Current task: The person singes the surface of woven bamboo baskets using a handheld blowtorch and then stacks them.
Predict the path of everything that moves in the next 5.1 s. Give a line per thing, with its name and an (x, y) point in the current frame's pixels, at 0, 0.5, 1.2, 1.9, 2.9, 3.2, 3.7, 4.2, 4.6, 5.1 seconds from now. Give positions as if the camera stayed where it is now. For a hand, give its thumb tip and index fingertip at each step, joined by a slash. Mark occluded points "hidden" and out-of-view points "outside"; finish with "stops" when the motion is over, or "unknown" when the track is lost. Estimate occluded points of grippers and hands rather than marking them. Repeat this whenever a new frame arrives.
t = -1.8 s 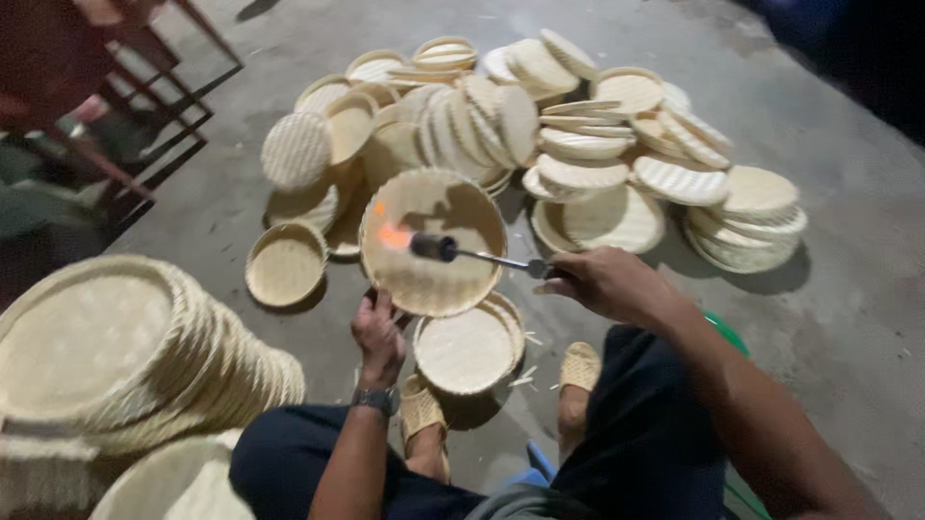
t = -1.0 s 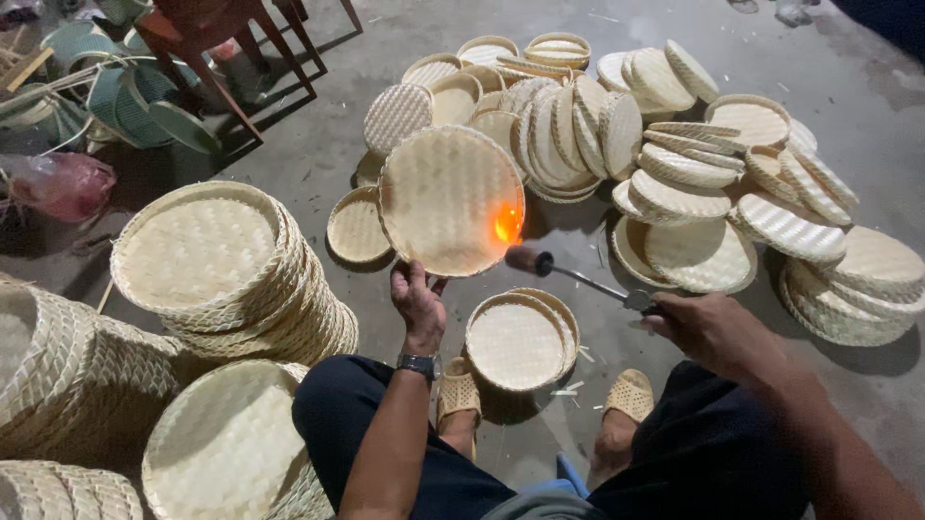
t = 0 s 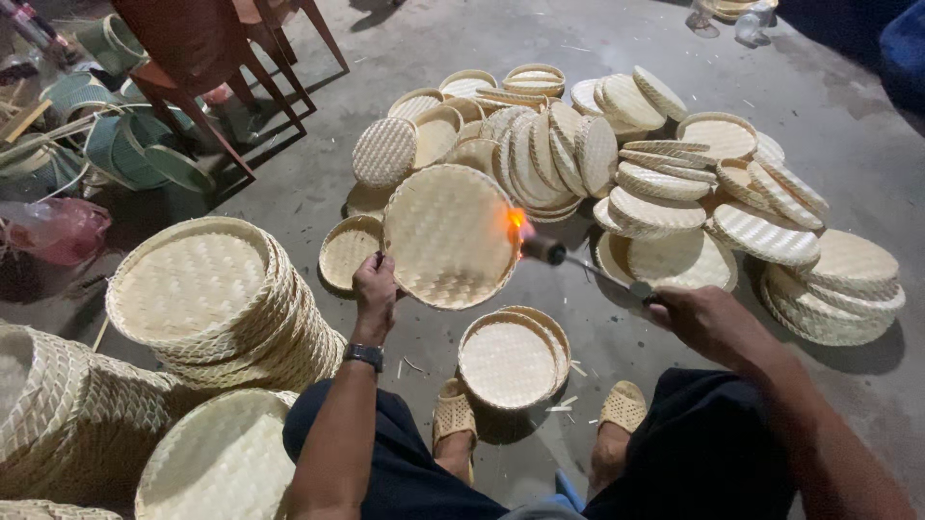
handheld blowtorch: (604, 274) (607, 271) (567, 259) (612, 251) (576, 276) (596, 263) (588, 256) (543, 288) (550, 312) (551, 312)
round woven bamboo basket: (451, 235) (461, 257) (501, 286) (509, 323) (480, 289) (482, 283) (481, 265) (468, 252) (432, 233) (430, 228)
left hand: (391, 256)/(398, 253) (398, 248)/(406, 250) (445, 258)/(446, 260) (485, 301)/(470, 282) (435, 277)/(449, 277) (427, 278)/(441, 276) (417, 274)/(428, 271) (412, 275)/(421, 259) (375, 277)/(383, 260) (370, 277)/(376, 257)
right hand: (651, 315)/(643, 301) (657, 310)/(651, 303) (621, 290)/(614, 283) (662, 292)/(655, 281) (616, 315)/(616, 307) (635, 305)/(629, 293) (631, 301)/(622, 295) (587, 329)/(581, 311) (601, 344)/(594, 318) (603, 344)/(599, 318)

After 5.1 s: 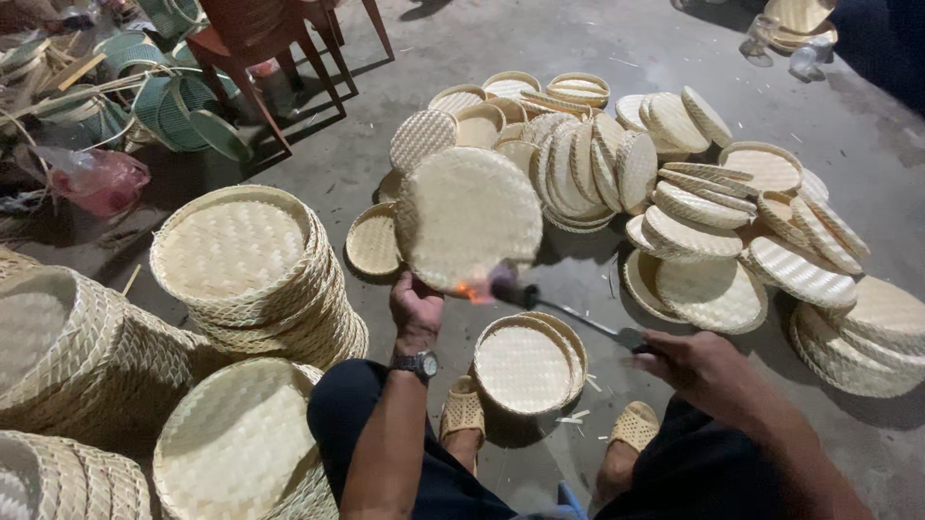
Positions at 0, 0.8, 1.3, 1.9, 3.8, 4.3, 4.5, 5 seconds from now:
handheld blowtorch: (588, 322) (640, 303) (656, 286) (635, 273) (577, 221) (627, 242) (648, 251) (673, 269)
round woven bamboo basket: (468, 222) (467, 211) (477, 236) (491, 267) (239, 422) stops
left hand: (404, 263)/(410, 245) (390, 239)/(403, 220) (392, 223)/(417, 223) (429, 237)/(445, 242) (302, 464)/(303, 451) (379, 385)/(350, 358) (504, 312)/(492, 298) (500, 387)/(493, 393)
right hand: (640, 361)/(636, 334) (697, 349)/(684, 336) (705, 341)/(691, 332) (692, 318)/(683, 306) (568, 264)/(573, 259) (648, 293)/(651, 285) (677, 301)/(679, 293) (710, 309)/(711, 299)

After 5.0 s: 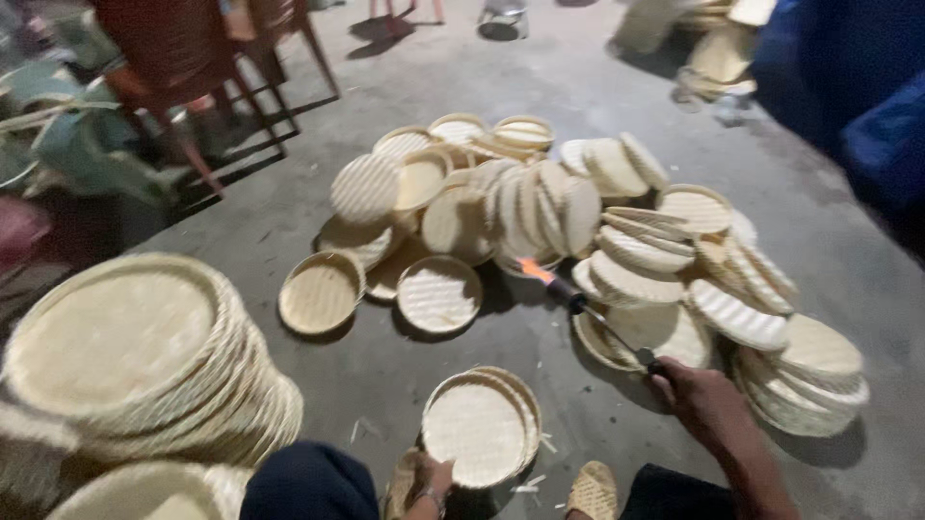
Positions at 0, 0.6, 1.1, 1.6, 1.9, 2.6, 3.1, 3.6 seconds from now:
handheld blowtorch: (617, 335) (601, 342) (571, 374) (576, 363) (582, 356) (597, 358) (595, 320) (552, 308)
round woven bamboo basket: (474, 429) (471, 418) (433, 296) (432, 294) (438, 302) (443, 311) (457, 323) (474, 327)
left hand: (450, 459)/(442, 465) (454, 438)/(447, 440) (415, 343)/(414, 352) (390, 337)/(394, 338) (392, 333)/(394, 335) (391, 338)/(390, 344) (405, 344)/(403, 351) (420, 346)/(413, 359)
right hand: (655, 379)/(656, 367) (638, 388)/(641, 379) (609, 406)/(610, 397) (617, 400)/(615, 391) (627, 395)/(623, 384) (644, 393)/(636, 382) (636, 354)/(634, 352) (587, 342)/(579, 335)

